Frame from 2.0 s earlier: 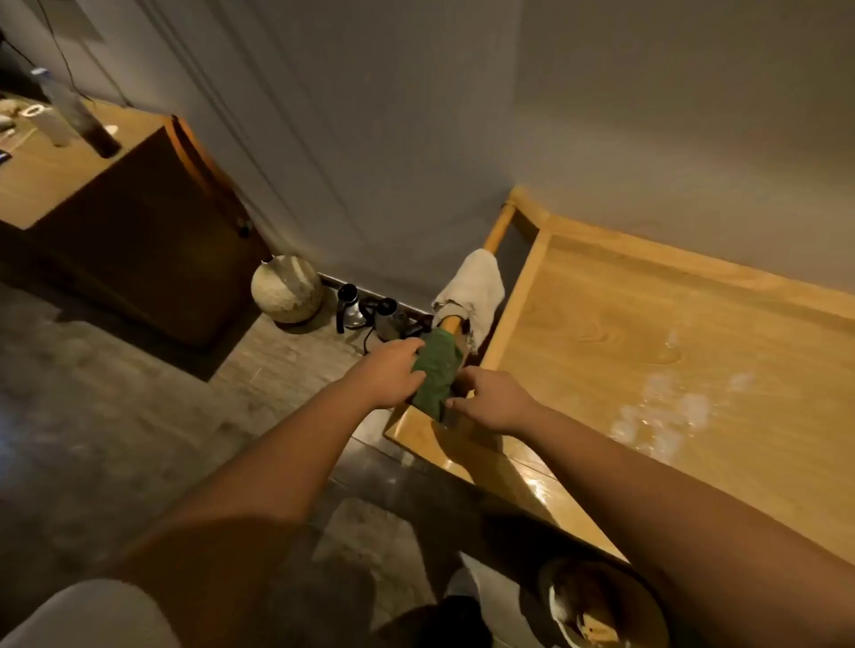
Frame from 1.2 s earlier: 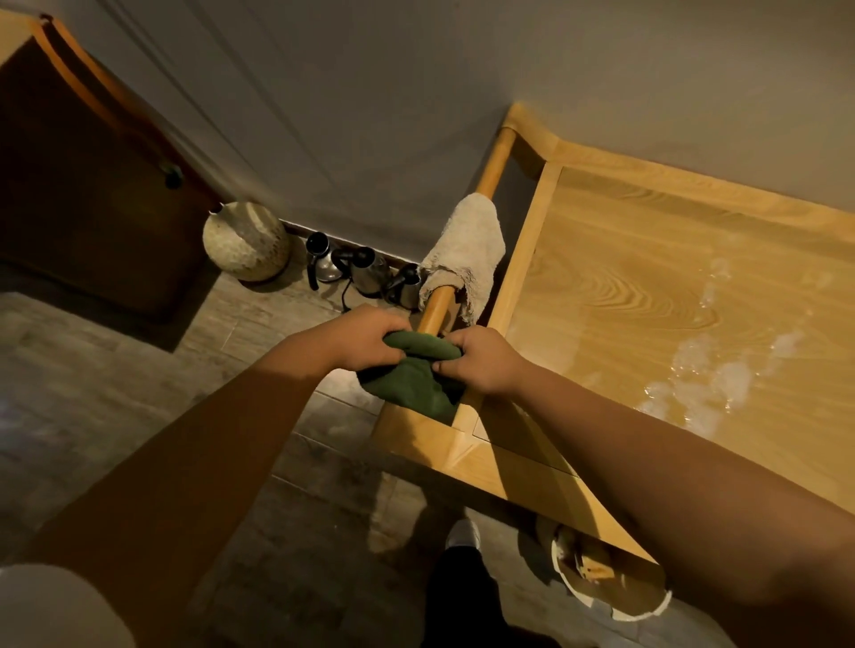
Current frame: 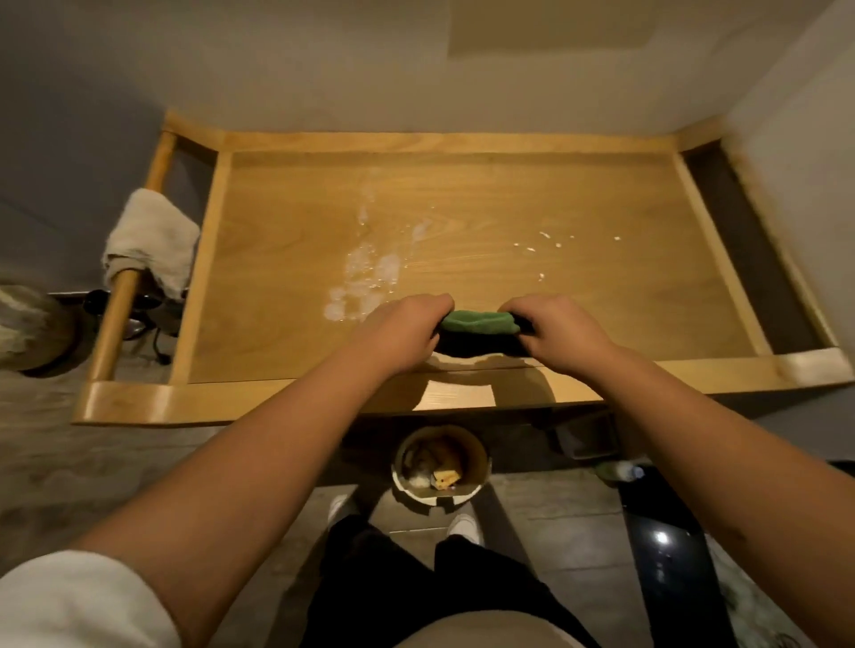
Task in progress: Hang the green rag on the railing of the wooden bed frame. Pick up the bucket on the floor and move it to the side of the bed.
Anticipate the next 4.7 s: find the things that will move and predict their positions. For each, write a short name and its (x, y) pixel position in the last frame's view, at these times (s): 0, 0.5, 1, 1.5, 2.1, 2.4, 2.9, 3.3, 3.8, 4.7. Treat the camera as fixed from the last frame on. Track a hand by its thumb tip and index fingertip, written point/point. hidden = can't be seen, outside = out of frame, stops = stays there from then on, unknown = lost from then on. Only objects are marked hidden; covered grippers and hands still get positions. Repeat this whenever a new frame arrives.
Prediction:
green rag: (480, 331) (493, 354) (492, 367) stops
beige plastic bucket: (440, 465) (440, 465) (440, 465) (440, 465) (441, 463) (443, 457) (452, 487) (500, 506) (478, 526) (507, 492)
left hand: (434, 331)/(442, 322) (466, 419)/(472, 376) (462, 435)/(464, 396) (417, 511)/(416, 464) (425, 498)/(399, 484) (418, 490)/(419, 493) (418, 529)/(413, 526) (457, 572)/(453, 564) (419, 590)/(429, 580) (527, 549)/(510, 547)
right hand: (514, 339)/(497, 322) (521, 423)/(513, 368) (547, 431)/(538, 398) (484, 522)/(498, 476) (458, 498)/(471, 494) (461, 485)/(464, 486) (482, 527)/(488, 512) (553, 572)/(555, 542) (561, 534)/(583, 519) (589, 466)/(581, 467)

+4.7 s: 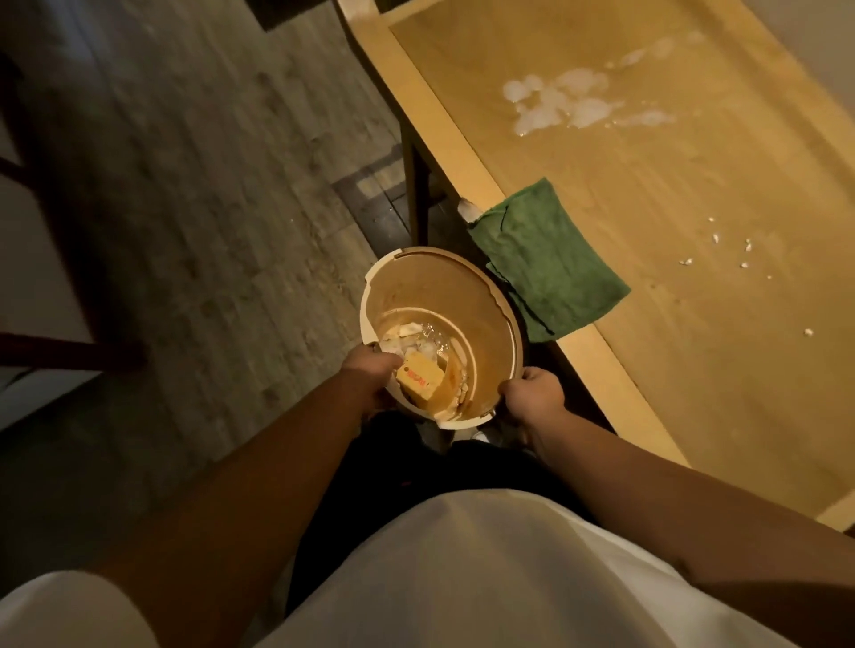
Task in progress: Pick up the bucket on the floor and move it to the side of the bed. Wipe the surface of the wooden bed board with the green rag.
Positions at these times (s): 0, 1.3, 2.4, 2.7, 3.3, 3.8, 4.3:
green rag: (548, 261) (545, 265) (803, 324) (760, 321) (618, 328) (566, 334) (570, 302)
beige plastic bucket: (441, 337) (464, 354) (495, 374) (498, 369) stops
left hand: (402, 363)/(397, 353) (431, 381)/(426, 364) (461, 397)/(459, 377) (460, 391)/(460, 371) (469, 380)/(461, 361) (467, 376)/(466, 355) (468, 372)/(458, 357)
right hand: (503, 390)/(499, 383) (584, 262)/(586, 258) (743, 350)/(786, 310) (706, 353)/(741, 308) (599, 367)/(595, 330) (553, 370)/(538, 338) (598, 325)/(589, 290)

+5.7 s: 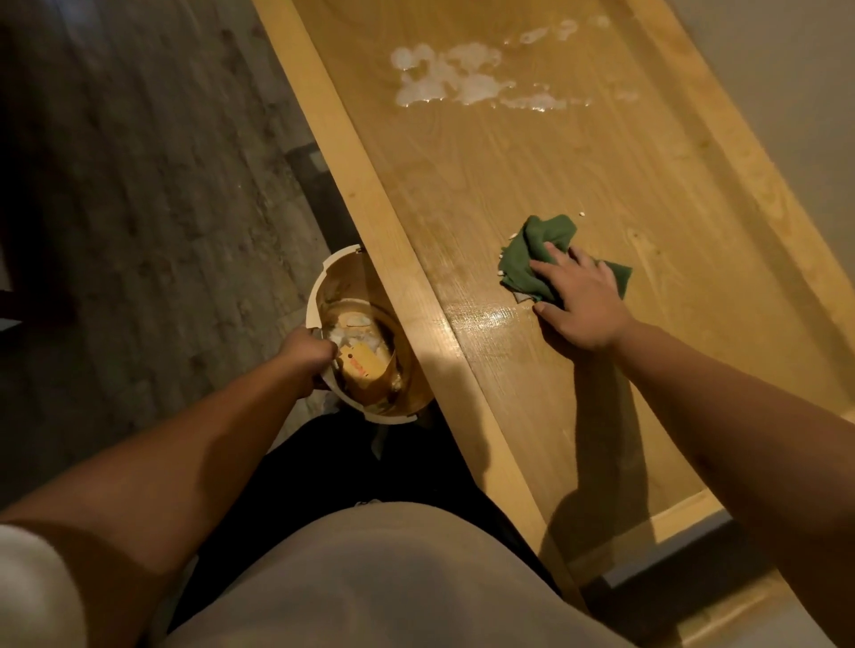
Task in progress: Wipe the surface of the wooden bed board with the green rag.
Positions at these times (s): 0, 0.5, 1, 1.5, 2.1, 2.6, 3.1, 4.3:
green rag: (548, 257) (409, 296) (469, 205) (613, 189) (458, 204) (357, 227) (298, 243) (549, 81)
beige plastic bucket: (365, 341) (365, 339) (362, 332) (355, 325) (348, 303) (322, 265) (302, 219) (306, 220)
left hand: (333, 351)/(334, 338) (334, 341)/(331, 334) (328, 336)/(328, 328) (327, 327)/(329, 321) (320, 306)/(315, 298) (294, 266)/(291, 260) (270, 231)/(271, 225) (273, 217)/(271, 212)
right hand: (534, 303)/(531, 260) (418, 333)/(395, 312) (488, 230)/(483, 182) (581, 224)/(603, 187) (436, 247)/(451, 205) (353, 267)/(343, 240) (304, 243)/(302, 225) (520, 118)/(534, 85)

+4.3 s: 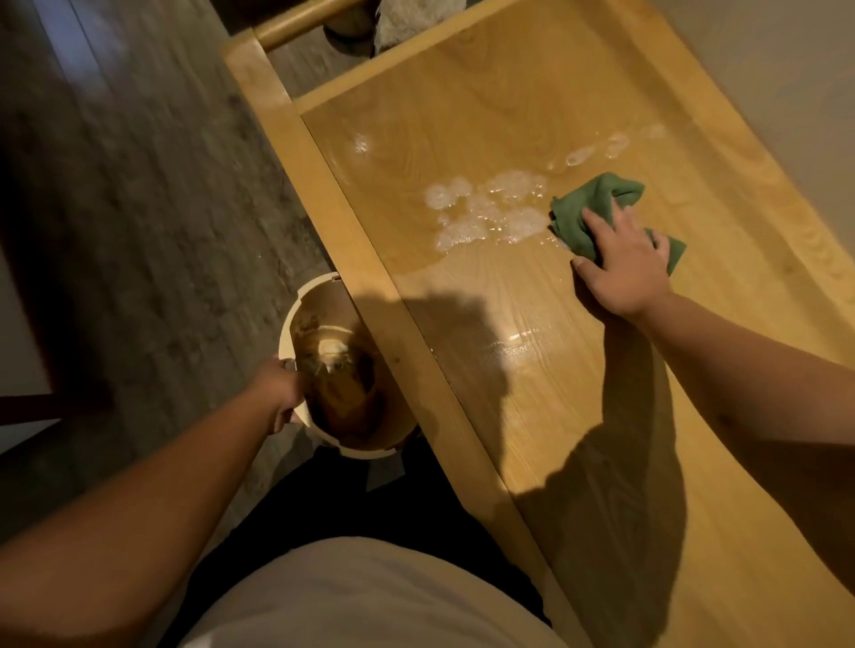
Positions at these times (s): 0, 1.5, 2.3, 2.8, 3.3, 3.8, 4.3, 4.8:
green rag: (604, 216) (448, 232) (581, 121) (466, 159) (382, 226) (316, 289) (305, 285) (323, 203)
beige plastic bucket: (345, 370) (339, 358) (335, 351) (332, 339) (335, 340) (315, 344) (307, 335) (298, 313)
left hand: (312, 378)/(308, 365) (317, 354)/(312, 353) (310, 362)/(303, 352) (317, 343)/(311, 342) (318, 329)/(303, 320) (302, 328)/(294, 327) (283, 317)/(281, 320) (271, 310)/(263, 306)
right hand: (573, 258)/(585, 214) (475, 253)/(457, 213) (561, 159)/(575, 116) (474, 201)/(459, 155) (392, 264)/(379, 215) (322, 327)/(304, 291) (325, 291)/(304, 264) (332, 197)/(321, 175)

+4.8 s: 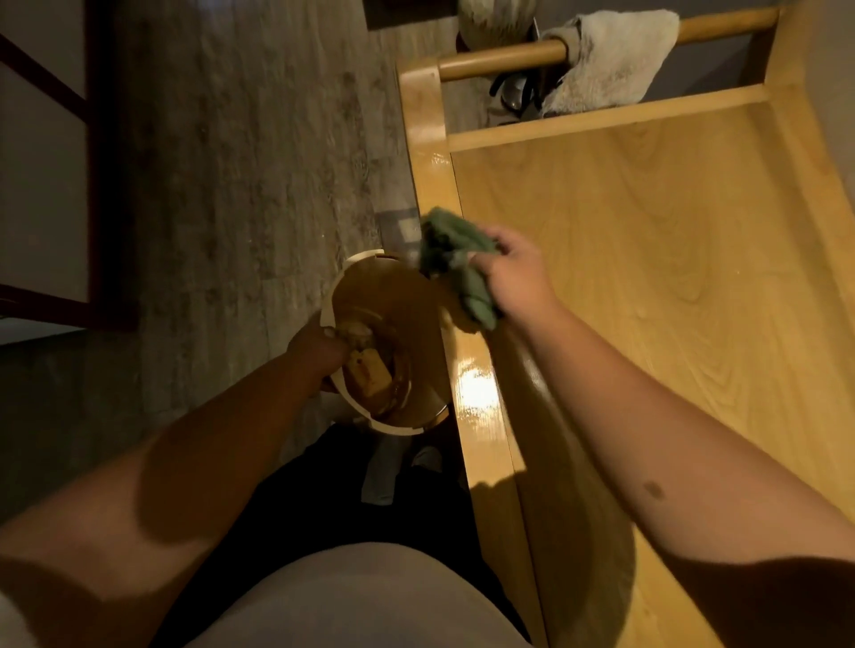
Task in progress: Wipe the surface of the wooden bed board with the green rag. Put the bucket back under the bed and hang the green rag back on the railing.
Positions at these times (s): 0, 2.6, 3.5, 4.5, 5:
green rag: (458, 261) (408, 443) (373, 430) outside (149, 420)
beige plastic bucket: (383, 345) (399, 411) (384, 418) stops
left hand: (358, 333)/(347, 321) (372, 413)/(373, 401) (380, 392)/(388, 415) (239, 627)/(278, 629) (192, 356)/(216, 353)
right hand: (471, 259)/(466, 233) (409, 444)/(418, 435) (361, 452)/(401, 417) outside/(334, 582) (271, 460)/(272, 416)

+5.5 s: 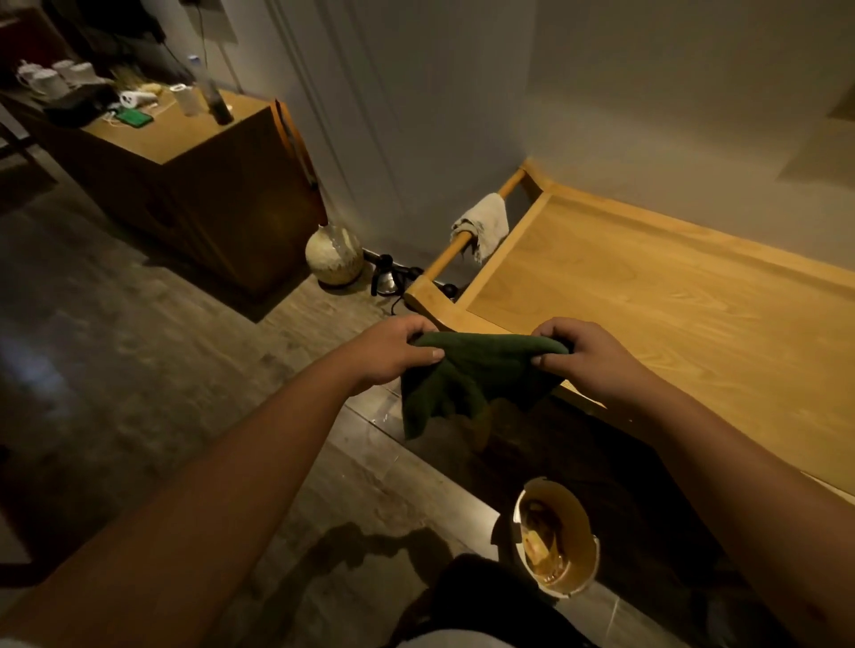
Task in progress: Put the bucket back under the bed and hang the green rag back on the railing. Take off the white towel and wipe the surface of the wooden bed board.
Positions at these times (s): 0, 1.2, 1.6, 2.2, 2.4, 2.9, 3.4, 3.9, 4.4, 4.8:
green rag: (474, 374) (432, 217) (430, 240) (444, 265) stops
white towel: (484, 224) (484, 224) (484, 224) (484, 224) (484, 224) (483, 216) (525, 185) (494, 314) stops
left hand: (438, 351)/(442, 348) (411, 209)/(415, 209) (420, 227)/(420, 229) (432, 253)/(434, 253) (450, 242)/(462, 214) (462, 232)/(483, 207) (496, 189)/(517, 171) (465, 310)/(495, 304) (466, 333)/(495, 309) (484, 232)/(492, 218)
right hand: (535, 360)/(530, 353) (472, 236)/(472, 224) (472, 251)/(472, 245) (477, 257)/(485, 255) (480, 249)/(497, 235) (484, 232)/(492, 215) (539, 192)/(538, 170) (509, 342)/(514, 316) (471, 308)/(501, 298) (455, 302)/(493, 297)

